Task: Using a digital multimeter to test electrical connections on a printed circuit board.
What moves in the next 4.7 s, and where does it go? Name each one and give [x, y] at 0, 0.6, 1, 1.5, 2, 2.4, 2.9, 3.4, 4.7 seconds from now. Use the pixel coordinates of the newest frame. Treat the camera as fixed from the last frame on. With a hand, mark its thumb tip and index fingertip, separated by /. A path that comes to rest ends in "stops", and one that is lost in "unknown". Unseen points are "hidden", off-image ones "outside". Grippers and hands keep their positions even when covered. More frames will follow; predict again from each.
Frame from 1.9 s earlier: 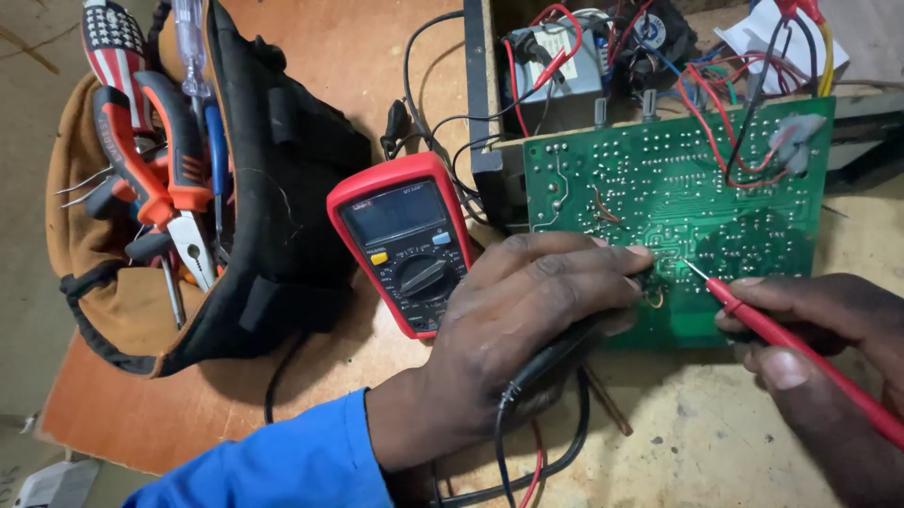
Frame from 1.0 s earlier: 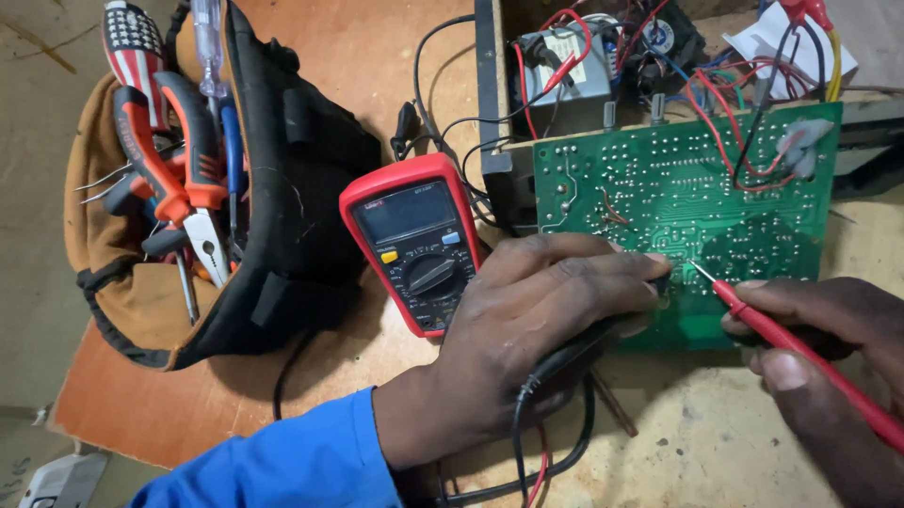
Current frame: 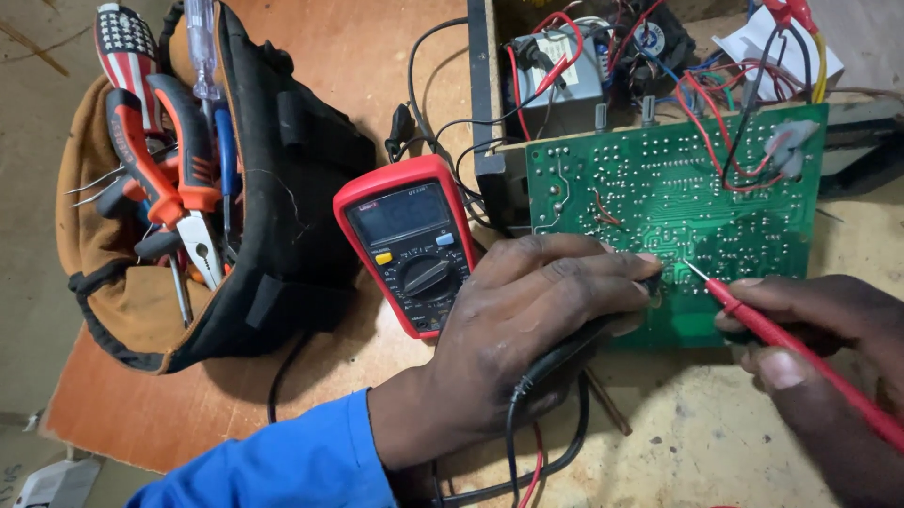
red multimeter probe: [805, 353] [837, 308] [830, 280] [823, 287] [822, 286] [824, 287] [830, 288] [827, 288] [853, 309]
left hand: [624, 321]/[641, 298] [619, 321]/[641, 298] [614, 324]/[640, 297] [618, 323]/[640, 299] [615, 325]/[642, 297] [620, 323]/[642, 299] [611, 331]/[640, 299] [618, 324]/[640, 296] [633, 352]/[654, 327]
right hand: [768, 353]/[738, 287] [789, 319]/[787, 262] [773, 274]/[755, 251] [780, 284]/[754, 259] [781, 281]/[755, 251] [780, 281]/[754, 251] [787, 280]/[757, 253] [784, 273]/[753, 249] [774, 302]/[740, 256]

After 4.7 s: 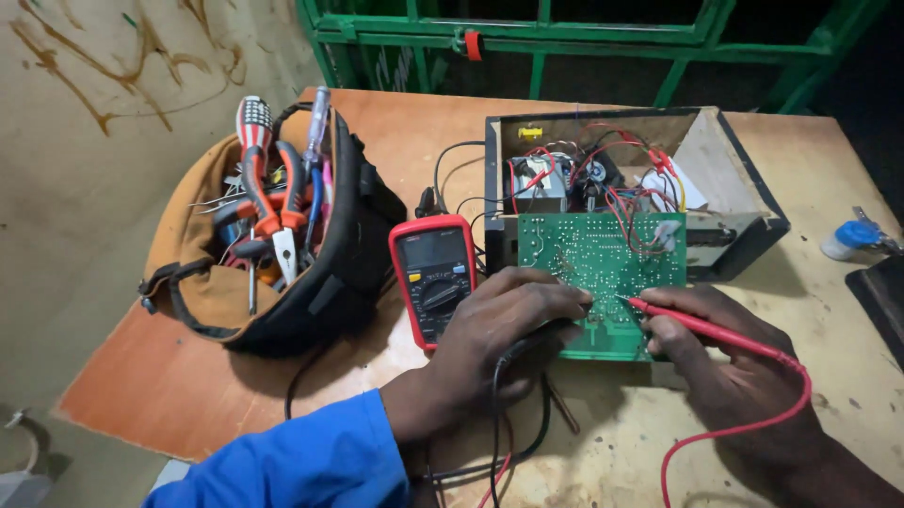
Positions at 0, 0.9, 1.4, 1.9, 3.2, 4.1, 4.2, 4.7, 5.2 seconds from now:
red multimeter probe: [702, 327] [702, 340] [691, 403] hidden [700, 352] [711, 352] [712, 351] [708, 352] [701, 351]
black multimeter probe: [537, 336] [552, 335] [565, 442] hidden [550, 353] [553, 354] [556, 347] [559, 337] [558, 336]
left hand: [570, 331]/[582, 316] [597, 308]/[600, 291] [598, 413]/[615, 389] [596, 427]/[611, 406] [589, 326]/[595, 308] [579, 326]/[593, 306] [583, 317]/[592, 304] [587, 312]/[586, 307] [588, 310]/[588, 301]
right hand: [658, 321]/[641, 296] [662, 328]/[639, 299] [660, 405]/[641, 386] unknown

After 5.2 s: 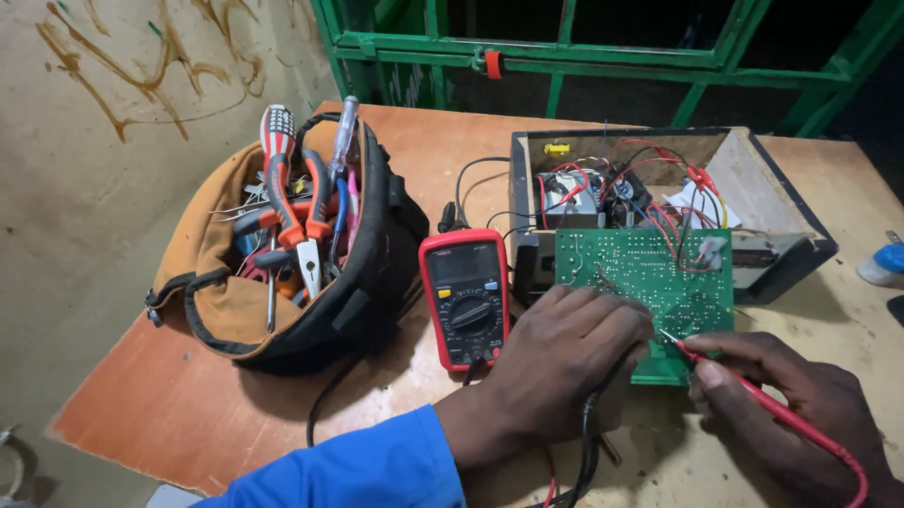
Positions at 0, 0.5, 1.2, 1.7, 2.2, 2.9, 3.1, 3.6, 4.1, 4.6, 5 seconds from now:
red multimeter probe: [751, 391] [749, 391] [750, 390] [750, 389] [760, 393] [771, 375] [776, 376] [781, 376] [762, 361] [764, 369] [756, 356]
black multimeter probe: [610, 373] [608, 373] [609, 373] [606, 381] [602, 411] [598, 393] [599, 394] [607, 421] hidden hidden hidden
left hand: [646, 346]/[642, 335] [642, 344]/[640, 338] [640, 348]/[641, 340] [641, 355]/[640, 342] [631, 399]/[638, 367] [630, 392]/[633, 350] [627, 394]/[632, 355] [654, 402]/[664, 374] [606, 490]/[660, 468] [604, 382]/[646, 363] [597, 385]/[640, 355]
right hand: [708, 375]/[691, 342] [706, 374]/[691, 342] [707, 375]/[691, 343] [706, 371]/[691, 340] [700, 371]/[696, 343] [716, 358]/[702, 336] [716, 358]/[699, 339] [719, 353]/[704, 336] [704, 352]/[693, 341] [717, 353]/[704, 337] [721, 348]/[704, 330]

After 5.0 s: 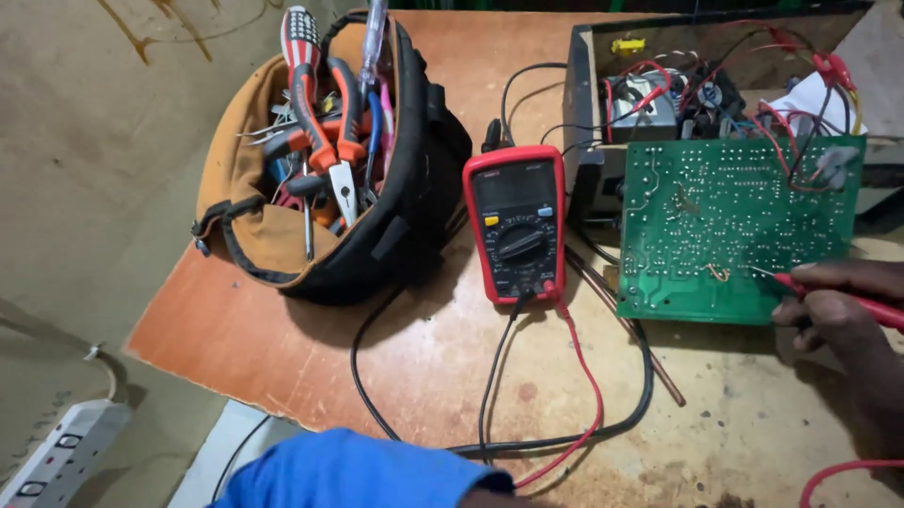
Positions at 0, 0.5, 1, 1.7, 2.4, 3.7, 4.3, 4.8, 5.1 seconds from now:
red multimeter probe: [864, 305] [870, 318] [858, 333] [895, 309] [870, 289] [865, 321] [861, 326] [846, 328] [840, 328]
black multimeter probe: hidden [660, 353] [655, 348] [687, 298] [688, 302] [667, 301] [675, 315] stops
left hand: [679, 339]/[736, 305] [722, 315]/[754, 275] [710, 315]/[741, 283] [755, 260]/[756, 251] [744, 265]/[770, 237] [708, 282]/[709, 271] [739, 287]/[732, 268] [739, 287]/[723, 280] [728, 289]/[721, 283]
right hand: [820, 295]/[797, 273] [811, 298]/[797, 271] [791, 307]/[791, 279] [824, 283]/[856, 246] [820, 284]/[828, 237] [807, 303]/[819, 271] [806, 306]/[814, 274] [794, 313]/[799, 279] [789, 315]/[796, 277]

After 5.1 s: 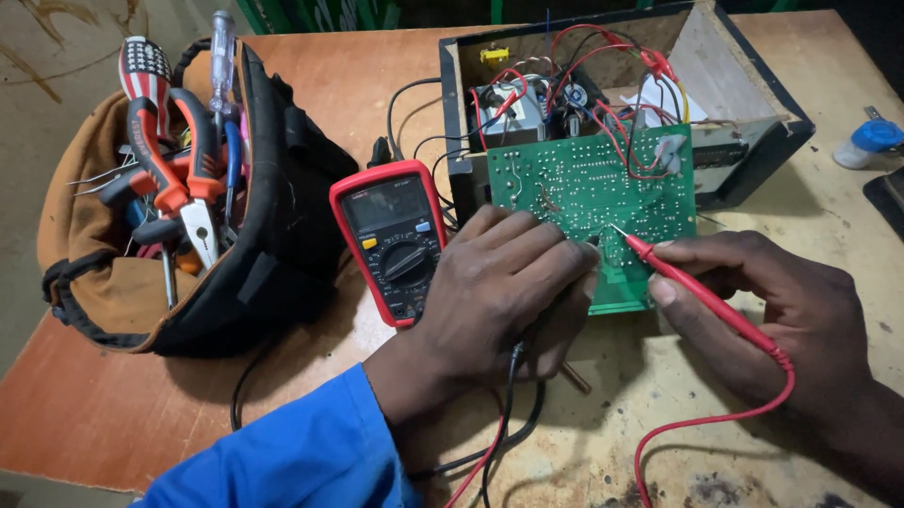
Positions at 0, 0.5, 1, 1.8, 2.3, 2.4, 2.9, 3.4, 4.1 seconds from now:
red multimeter probe: [701, 292] [698, 291] [699, 295] [725, 253] [716, 258] stops
right hand: [660, 287]/[661, 250] [657, 290]/[659, 256] [657, 292]/[655, 255] [682, 247]/[694, 218] [676, 255]/[688, 222] [672, 257]/[689, 222] [673, 257]/[687, 222] [676, 258]/[688, 223] [669, 260]/[690, 223]

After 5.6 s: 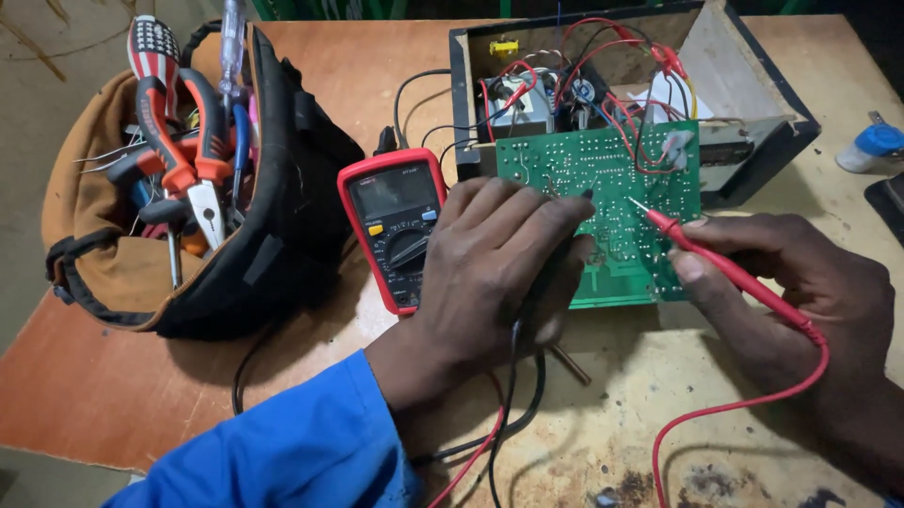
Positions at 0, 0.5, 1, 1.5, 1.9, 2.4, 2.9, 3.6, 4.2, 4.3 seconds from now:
red multimeter probe: [729, 267] [711, 240] [675, 215] [672, 218] [671, 213] [669, 217] [671, 216] [637, 218] [656, 224] [654, 228]
black multimeter probe: [544, 275] [540, 249] [541, 248] [540, 252] [542, 251] [543, 258] [549, 251] [545, 245] [550, 232] [551, 228]
left hand: [588, 237]/[587, 212] [573, 219]/[578, 172] [572, 219]/[578, 174] [571, 220]/[576, 178] [571, 221]/[579, 177] [573, 225]/[579, 184] [581, 226]/[579, 194] [576, 227]/[570, 215] [574, 215]/[567, 201] [577, 213]/[572, 200]
right hand: [677, 261]/[695, 231] [693, 251]/[680, 215] [674, 244]/[658, 179] [665, 240]/[644, 177] [664, 241]/[643, 176] [667, 247]/[646, 186] [669, 238]/[641, 183] [596, 211]/[603, 193] [606, 218]/[615, 187] [613, 221]/[617, 195]

